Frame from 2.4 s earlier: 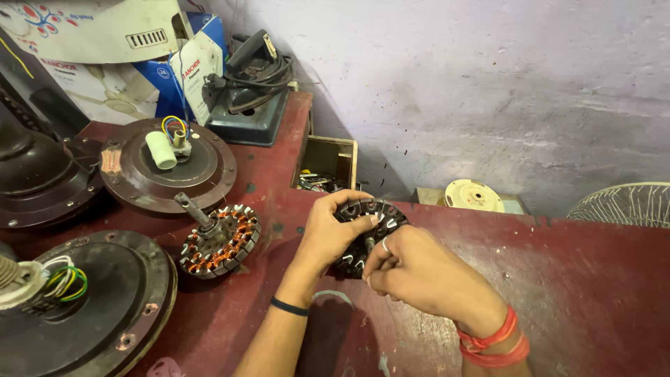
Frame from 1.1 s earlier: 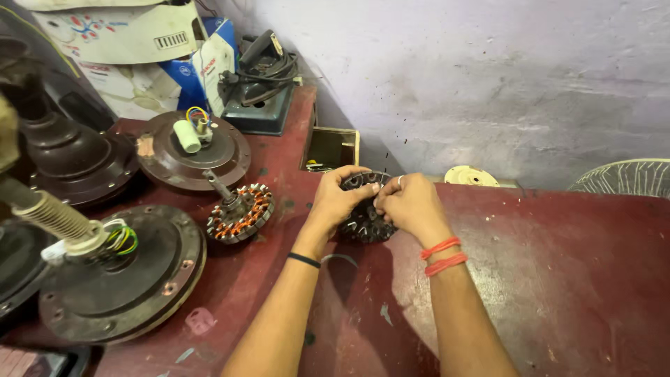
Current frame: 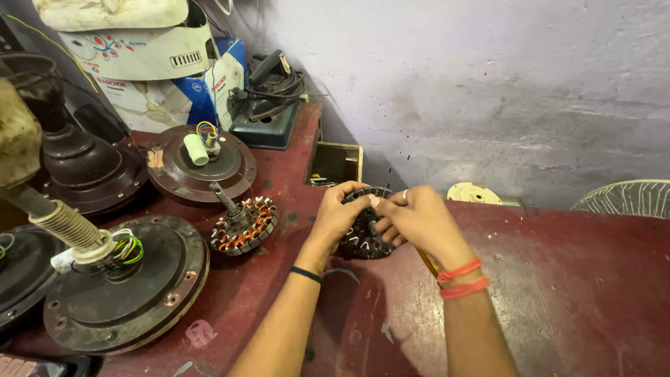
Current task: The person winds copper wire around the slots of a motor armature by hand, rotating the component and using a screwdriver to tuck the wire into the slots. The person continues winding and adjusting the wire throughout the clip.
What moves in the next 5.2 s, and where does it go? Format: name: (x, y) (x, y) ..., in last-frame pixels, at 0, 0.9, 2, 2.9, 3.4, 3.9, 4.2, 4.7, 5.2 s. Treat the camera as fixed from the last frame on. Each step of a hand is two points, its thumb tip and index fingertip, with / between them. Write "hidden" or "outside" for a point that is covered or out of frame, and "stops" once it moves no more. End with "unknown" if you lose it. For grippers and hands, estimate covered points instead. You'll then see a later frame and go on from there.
thin copper wire: (373, 201) (373, 222) (339, 312) (376, 228) (386, 188) (383, 188) (384, 191) (391, 248) (390, 250)
left hand: (371, 198)/(372, 194) (379, 202)/(374, 193) (380, 203)/(373, 193) (360, 208)/(381, 206) (360, 206)/(377, 206) (354, 205)/(377, 187) (351, 201)/(372, 179) (354, 200)/(366, 182) (370, 199)/(378, 196)
right hand: (371, 202)/(375, 219) (379, 223)/(377, 223) (339, 314)/(343, 315) (380, 230)/(383, 228) (391, 184)/(391, 188) (387, 187)/(389, 187) (389, 191)/(393, 190) (391, 191)/(393, 190) (391, 197)/(391, 195)

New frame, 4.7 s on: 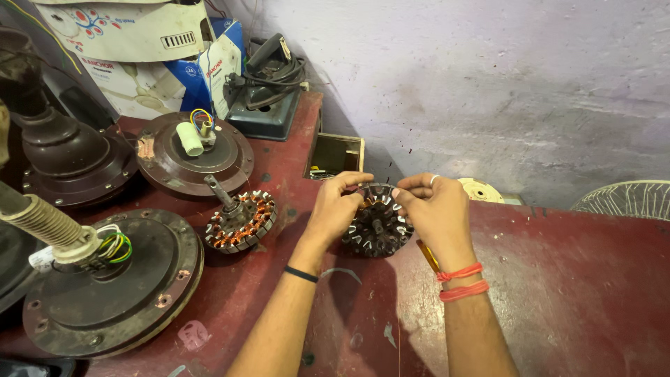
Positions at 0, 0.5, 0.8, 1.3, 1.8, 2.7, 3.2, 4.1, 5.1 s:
thin copper wire: (396, 251) (395, 253) (392, 252) (389, 256) (370, 243) (397, 219) (395, 270) (391, 270) (386, 268)
left hand: (357, 198)/(370, 179) (375, 198)/(383, 195) (375, 198)/(383, 197) (375, 198)/(382, 194) (376, 199)/(378, 183) (368, 214)/(380, 217) (362, 209)/(385, 188) (367, 201)/(376, 181) (365, 186)/(375, 198)
right hand: (398, 191)/(400, 189) (398, 197)/(398, 194) (396, 222)/(392, 222) (402, 254)/(391, 258) (370, 244)/(380, 259) (398, 217)/(401, 225) (396, 183)/(401, 184) (398, 191)/(402, 189) (396, 194)/(398, 192)

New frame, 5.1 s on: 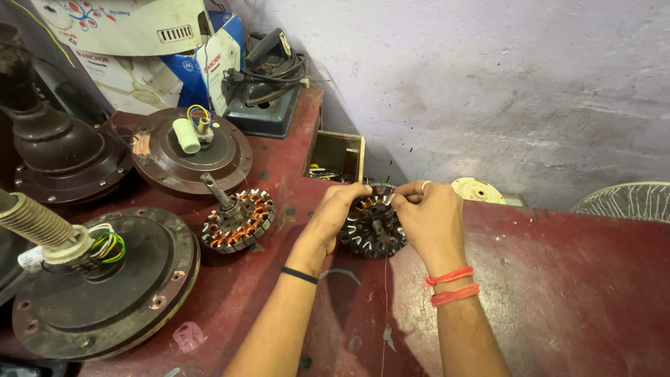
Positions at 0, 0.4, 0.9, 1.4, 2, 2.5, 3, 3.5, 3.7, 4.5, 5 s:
thin copper wire: (386, 270) (384, 270) (387, 272) (390, 253) (376, 260) (356, 263) (381, 238) (331, 282) (303, 317) (369, 221) (403, 194)
left hand: (365, 187)/(375, 198) (360, 173)/(379, 190) (360, 173)/(377, 189) (366, 180)/(371, 183) (384, 203)/(379, 190) (380, 196)/(379, 192) (386, 204)/(378, 191) (384, 204)/(376, 189) (384, 202)/(377, 190) (362, 205)/(387, 193) (364, 211)/(384, 206)
right hand: (397, 195)/(399, 192) (395, 198)/(397, 195) (396, 204)/(398, 203) (402, 232)/(398, 235) (383, 261)/(380, 263) (379, 216)/(388, 226) (390, 235)/(387, 238) (337, 282)/(339, 282) (309, 319)/(313, 313) (374, 221)/(387, 228) (409, 197)/(409, 199)

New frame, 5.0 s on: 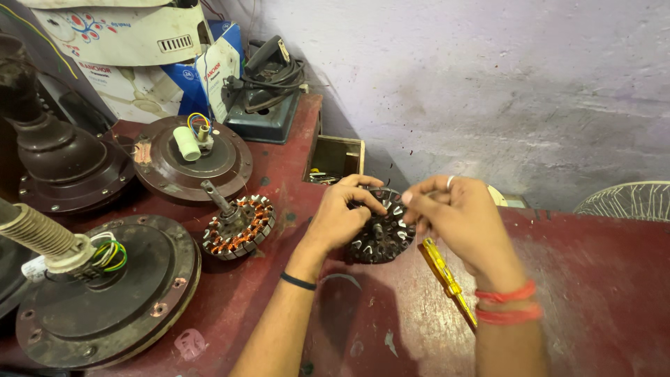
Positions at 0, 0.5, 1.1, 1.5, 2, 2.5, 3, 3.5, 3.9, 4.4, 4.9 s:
thin copper wire: (402, 196) (394, 187) (395, 276) (395, 275) (395, 274) (385, 239) (283, 324) (350, 274) (374, 228) (255, 367) (367, 221)
left hand: (364, 213)/(383, 208) (363, 210)/(383, 185) (372, 197)/(380, 187) (374, 202)/(381, 200) (373, 202)/(378, 200) (374, 202)/(380, 204) (379, 206)/(378, 204) (373, 198)/(378, 188) (379, 205)/(378, 189) (380, 205)/(378, 190) (356, 202)/(379, 190)
right hand: (408, 200)/(408, 201) (399, 183)/(399, 188) (389, 204)/(393, 203) (391, 206)/(395, 205) (394, 218)/(392, 218) (387, 238)/(389, 242) (286, 331)/(285, 327) (377, 213)/(385, 228) (381, 225)/(381, 226) (269, 368)/(269, 360) (372, 222)/(387, 226)

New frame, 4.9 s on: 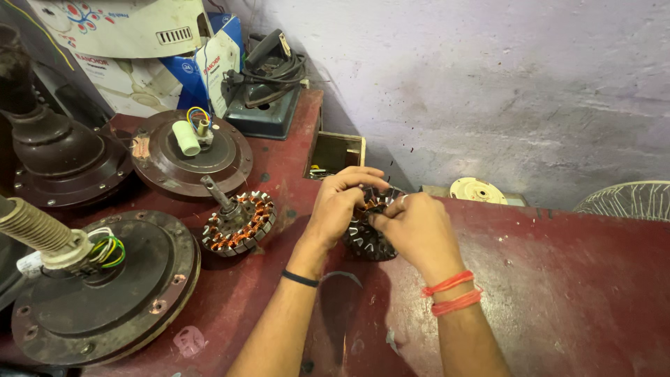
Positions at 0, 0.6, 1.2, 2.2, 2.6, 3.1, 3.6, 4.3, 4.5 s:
black slotted motor armature: (373, 227) (380, 225) (379, 225) (376, 225) (375, 224) (374, 223) (372, 225) (384, 218) (385, 215)
thin copper wire: (370, 219) (395, 187) (394, 272) (392, 199) (390, 207) (392, 223) (377, 219) (298, 286) (314, 294)
left hand: (359, 199)/(382, 188) (361, 200)/(383, 187) (365, 205)/(383, 182) (369, 194)/(374, 203) (363, 194)/(373, 198) (368, 190)/(375, 191) (381, 203)/(381, 189) stops
right hand: (375, 219)/(389, 224) (400, 184)/(400, 188) (396, 194)/(400, 191) (397, 195)/(401, 193) (395, 203)/(398, 202) (400, 224)/(398, 224) (374, 218)/(379, 235) (295, 290)/(298, 291) (323, 292)/(324, 299)

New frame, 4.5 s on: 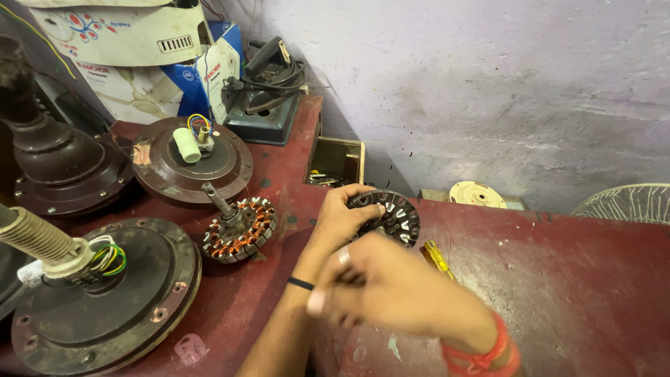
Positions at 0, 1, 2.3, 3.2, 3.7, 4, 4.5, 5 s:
black slotted motor armature: (385, 220) (383, 227) (380, 230) (377, 230) (371, 225) (386, 222) (381, 229) (379, 228)
thin copper wire: (315, 302) (399, 277) (397, 286) (389, 281) (359, 240) (314, 281) (349, 267) (385, 211)
left hand: (380, 210)/(379, 196) (366, 219)/(384, 222) (369, 201)/(381, 176) (383, 213)/(387, 209) (380, 209)/(381, 197) (383, 211)/(381, 197) (373, 200)/(378, 191) (379, 207)/(380, 195)
right hand: (325, 300)/(326, 306) (403, 276)/(401, 277) (400, 201)/(401, 204) (398, 224)/(396, 227) (360, 239)/(366, 246) (314, 282)/(316, 286) (412, 219)/(408, 216) (390, 211)/(394, 191)

